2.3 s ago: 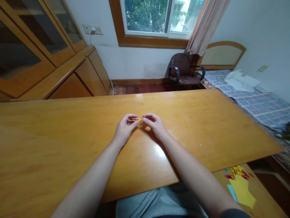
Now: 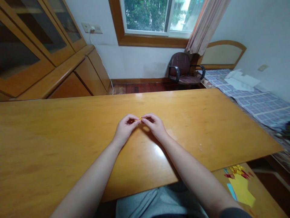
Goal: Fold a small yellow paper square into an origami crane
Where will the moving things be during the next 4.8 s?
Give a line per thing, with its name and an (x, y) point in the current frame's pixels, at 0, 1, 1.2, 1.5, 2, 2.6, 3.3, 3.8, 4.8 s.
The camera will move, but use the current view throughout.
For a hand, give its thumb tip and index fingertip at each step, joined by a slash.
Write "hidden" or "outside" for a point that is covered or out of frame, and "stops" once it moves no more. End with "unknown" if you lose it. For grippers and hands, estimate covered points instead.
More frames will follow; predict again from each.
left hand: (140, 122)/(138, 121) (141, 122)/(138, 120) (140, 122)/(137, 120) (141, 122)/(136, 120) (141, 121)/(135, 120) (140, 122)/(133, 116) (142, 122)/(139, 122) (141, 121)/(139, 121) (141, 123)/(138, 125)
right hand: (143, 120)/(142, 119) (143, 120)/(143, 119) (143, 120)/(143, 119) (143, 121)/(143, 119) (142, 120)/(145, 118) (142, 121)/(147, 116) (143, 120)/(149, 115) (143, 120)/(146, 114) (142, 121)/(146, 116)

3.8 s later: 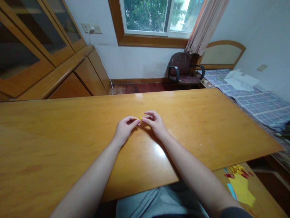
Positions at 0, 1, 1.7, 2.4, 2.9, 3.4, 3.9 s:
left hand: (140, 121)/(139, 121) (141, 123)/(138, 125) (141, 124)/(138, 126) (140, 124)/(135, 127) (141, 122)/(138, 123) stops

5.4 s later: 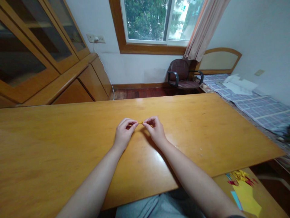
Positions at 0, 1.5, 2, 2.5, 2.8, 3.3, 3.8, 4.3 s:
right hand: (144, 124)/(147, 122) (144, 124)/(143, 125) stops

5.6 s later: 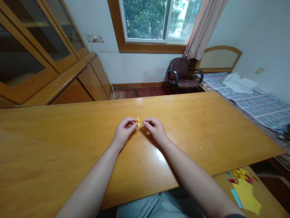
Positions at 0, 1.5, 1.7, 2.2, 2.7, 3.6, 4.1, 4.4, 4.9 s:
left hand: (138, 125)/(137, 122) (137, 124)/(133, 116) (136, 123)/(135, 120) (138, 124)/(137, 121) (139, 126)/(138, 125) stops

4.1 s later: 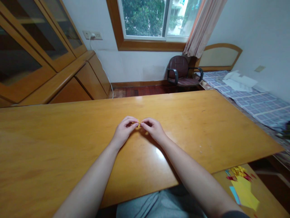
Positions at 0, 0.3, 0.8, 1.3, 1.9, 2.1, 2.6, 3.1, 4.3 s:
small yellow origami crane: (139, 124) (139, 125) (139, 125) (139, 125) (138, 123) (138, 122) (138, 120) (141, 117) (141, 118)
left hand: (138, 124)/(138, 124) (138, 124)/(138, 125) (138, 124)/(139, 125) (139, 124)/(138, 125) (138, 124)/(137, 123) (138, 123)/(138, 123) (137, 123)/(136, 119) (135, 121)/(134, 120) (136, 122)/(136, 119)
right hand: (141, 124)/(141, 126) (141, 125)/(141, 126) (141, 125)/(142, 127) (141, 125)/(141, 125) (141, 124)/(141, 124) (143, 123)/(142, 124) (144, 120)/(144, 121) stops

